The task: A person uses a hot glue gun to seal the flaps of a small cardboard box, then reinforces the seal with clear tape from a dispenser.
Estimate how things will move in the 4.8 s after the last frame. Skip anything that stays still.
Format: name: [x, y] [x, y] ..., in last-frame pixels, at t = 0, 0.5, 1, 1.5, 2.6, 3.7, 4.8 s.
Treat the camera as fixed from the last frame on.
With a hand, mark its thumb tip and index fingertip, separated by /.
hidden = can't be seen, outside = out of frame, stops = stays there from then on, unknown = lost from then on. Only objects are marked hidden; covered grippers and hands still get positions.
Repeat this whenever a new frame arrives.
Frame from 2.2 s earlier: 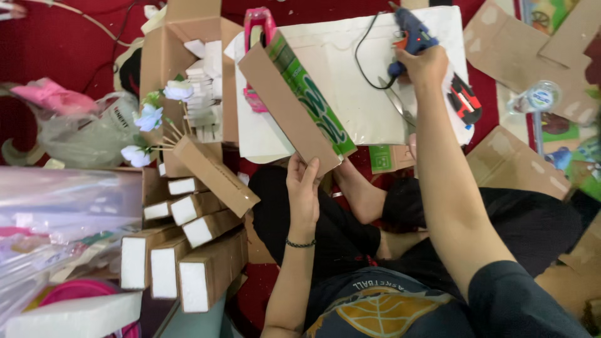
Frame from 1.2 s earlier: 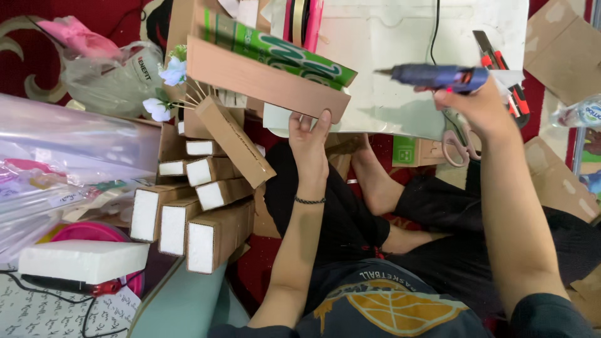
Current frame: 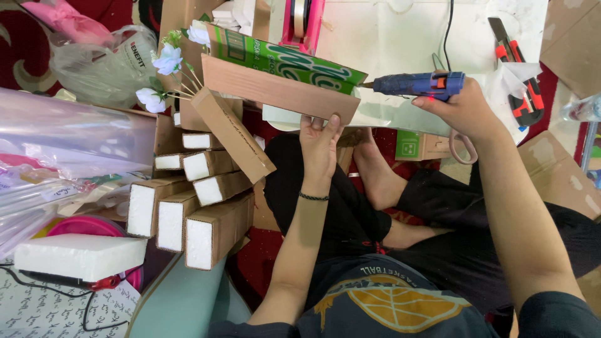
blue hot glue gun: [421, 84] [422, 87] [422, 87] [413, 97] [427, 92] [439, 88] [432, 94]
foam-filled cardboard box with green-printed flap: [282, 80] [285, 80] [284, 80] [287, 75] [288, 77] [295, 74] [302, 72]
left hand: [336, 119]/[316, 100] [337, 120]/[317, 100] [339, 119]/[318, 102] [338, 117]/[320, 108] [342, 120]/[321, 108] [347, 121]/[326, 110] [348, 123]/[330, 112]
right hand: [413, 101]/[419, 96] [414, 104]/[425, 106] [414, 104]/[432, 108] [408, 118]/[425, 99] [421, 110]/[431, 97] [457, 97]/[443, 84] [415, 118]/[449, 99]

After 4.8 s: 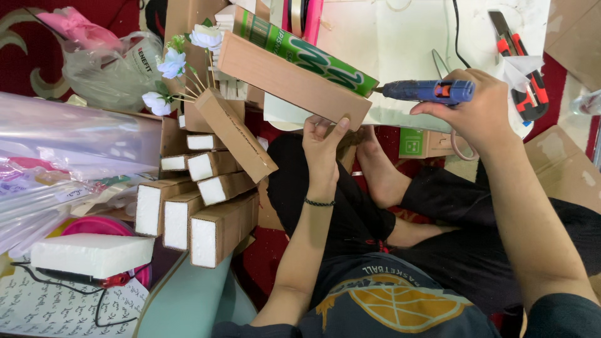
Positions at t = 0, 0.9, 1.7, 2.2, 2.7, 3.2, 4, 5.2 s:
blue hot glue gun: [429, 91] [430, 91] [445, 72] [464, 55] [467, 54] [476, 49] [486, 70] [420, 70]
foam-filled cardboard box with green-printed flap: [299, 72] [300, 69] [296, 67] [302, 66] [313, 68] [316, 69] [411, 53] [410, 44]
left hand: [346, 121]/[328, 111] [347, 122]/[328, 114] [345, 122]/[325, 111] [347, 121]/[328, 114] [356, 123]/[338, 118] [358, 124]/[340, 117] [367, 78]/[364, 66] [398, 82]/[408, 68]
right hand: [413, 115]/[447, 95] [413, 113]/[448, 92] [430, 93]/[452, 78] [463, 68]/[477, 51] [472, 65]/[515, 42] [492, 59]/[528, 28] [494, 86]/[513, 46] [424, 80]/[437, 61]

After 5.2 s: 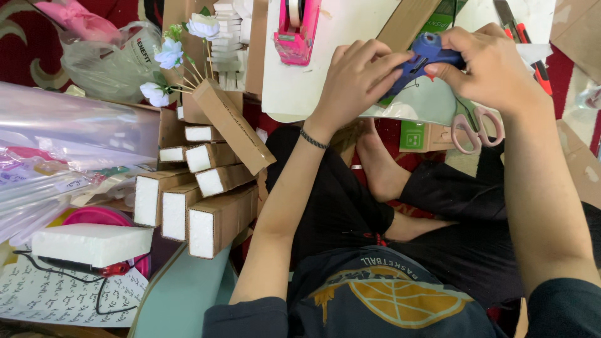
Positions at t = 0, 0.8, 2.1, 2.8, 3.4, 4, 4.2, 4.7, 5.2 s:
left hand: [399, 70]/[410, 55] [389, 60]/[411, 48] [392, 73]/[403, 57] [395, 70]/[405, 57] [400, 71]/[407, 60] [401, 70]/[408, 61] [401, 70]/[408, 62] [394, 68]/[401, 61] [393, 69]/[402, 59]

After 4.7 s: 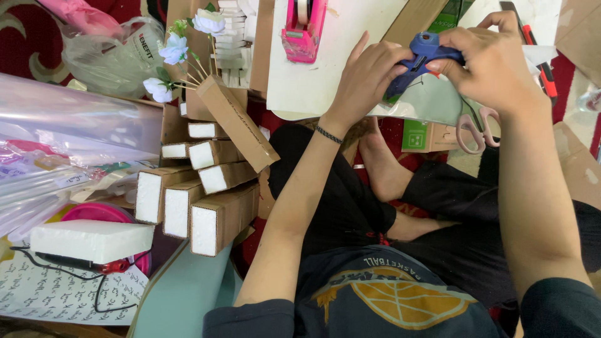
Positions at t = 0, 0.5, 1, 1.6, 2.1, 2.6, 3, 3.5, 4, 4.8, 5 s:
blue hot glue gun: [421, 58] [422, 60] [425, 66] [477, 53] outside outside outside outside stops
foam-filled cardboard box with green-printed flap: [416, 25] [415, 27] [409, 42] [413, 41] [379, 30] [374, 30] [365, 32] [416, 58] [454, 90] [418, 172] [415, 175]
left hand: [404, 66]/[410, 59] [402, 68]/[412, 58] [373, 70]/[359, 42] [377, 79]/[362, 58] [349, 84]/[336, 63] [341, 80]/[332, 66] [353, 97]/[349, 78] [390, 115]/[374, 69] [402, 131]/[406, 86] [429, 225]/[418, 146] [438, 218]/[423, 151]
right hand: [427, 64]/[440, 43] [427, 66]/[441, 45] [430, 74]/[449, 55] [486, 67]/[492, 52] [590, 0]/outside [544, 5]/outside outside [455, 111]/[474, 78] [447, 154]/[462, 132] [457, 191]/[465, 157] [454, 193]/[458, 165]

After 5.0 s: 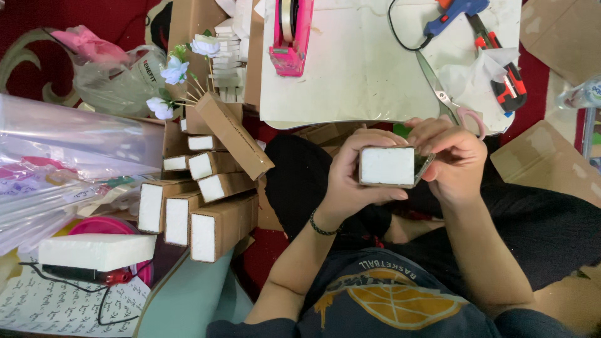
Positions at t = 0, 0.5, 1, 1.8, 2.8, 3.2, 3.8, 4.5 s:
foam-filled cardboard box with green-printed flap: [389, 165] [399, 177] [404, 171] [406, 180] [394, 168] [386, 163] [338, 160] [258, 170]
left hand: [410, 202]/[391, 141] [418, 201]/[404, 154] [422, 194]/[405, 147] [435, 204]/[410, 155] [418, 190]/[394, 148] [391, 166]/[388, 133] [347, 150]/[341, 130] [186, 155]/[199, 141]
right hand: [425, 180]/[429, 156] [426, 179]/[427, 162] [435, 176]/[436, 164] [435, 194]/[432, 161] [412, 181]/[420, 150] [386, 189]/[409, 149] [342, 188]/[353, 144] [386, 123]/[395, 121]

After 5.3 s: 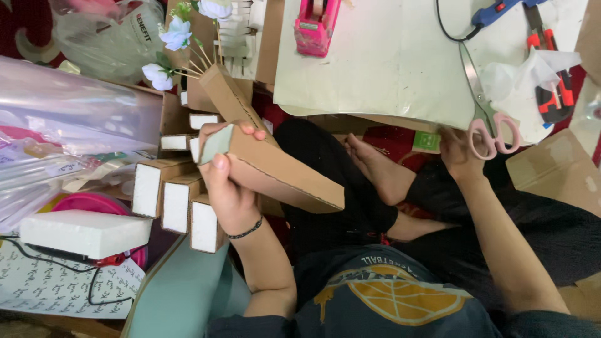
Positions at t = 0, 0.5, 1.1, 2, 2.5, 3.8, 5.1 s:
foam-filled cardboard box with green-printed flap: [274, 171] [382, 197] [414, 200] [414, 189] [413, 187] [441, 221] [437, 220]
flat cardboard strip with red print: hidden [454, 164] [475, 176] hidden hidden outside outside
left hand: [220, 159]/[225, 132] [415, 237]/[400, 176] [443, 221]/[432, 179] [473, 226]/[462, 195] [478, 219]/[468, 190] [467, 248]/[464, 203] [461, 248]/[460, 203]
right hand: [441, 140]/[443, 128] [359, 139]/[365, 127] [456, 177]/[461, 159] [515, 249]/[506, 230] [513, 235]/[505, 220] [526, 213]/[545, 203] [491, 173]/[527, 165]

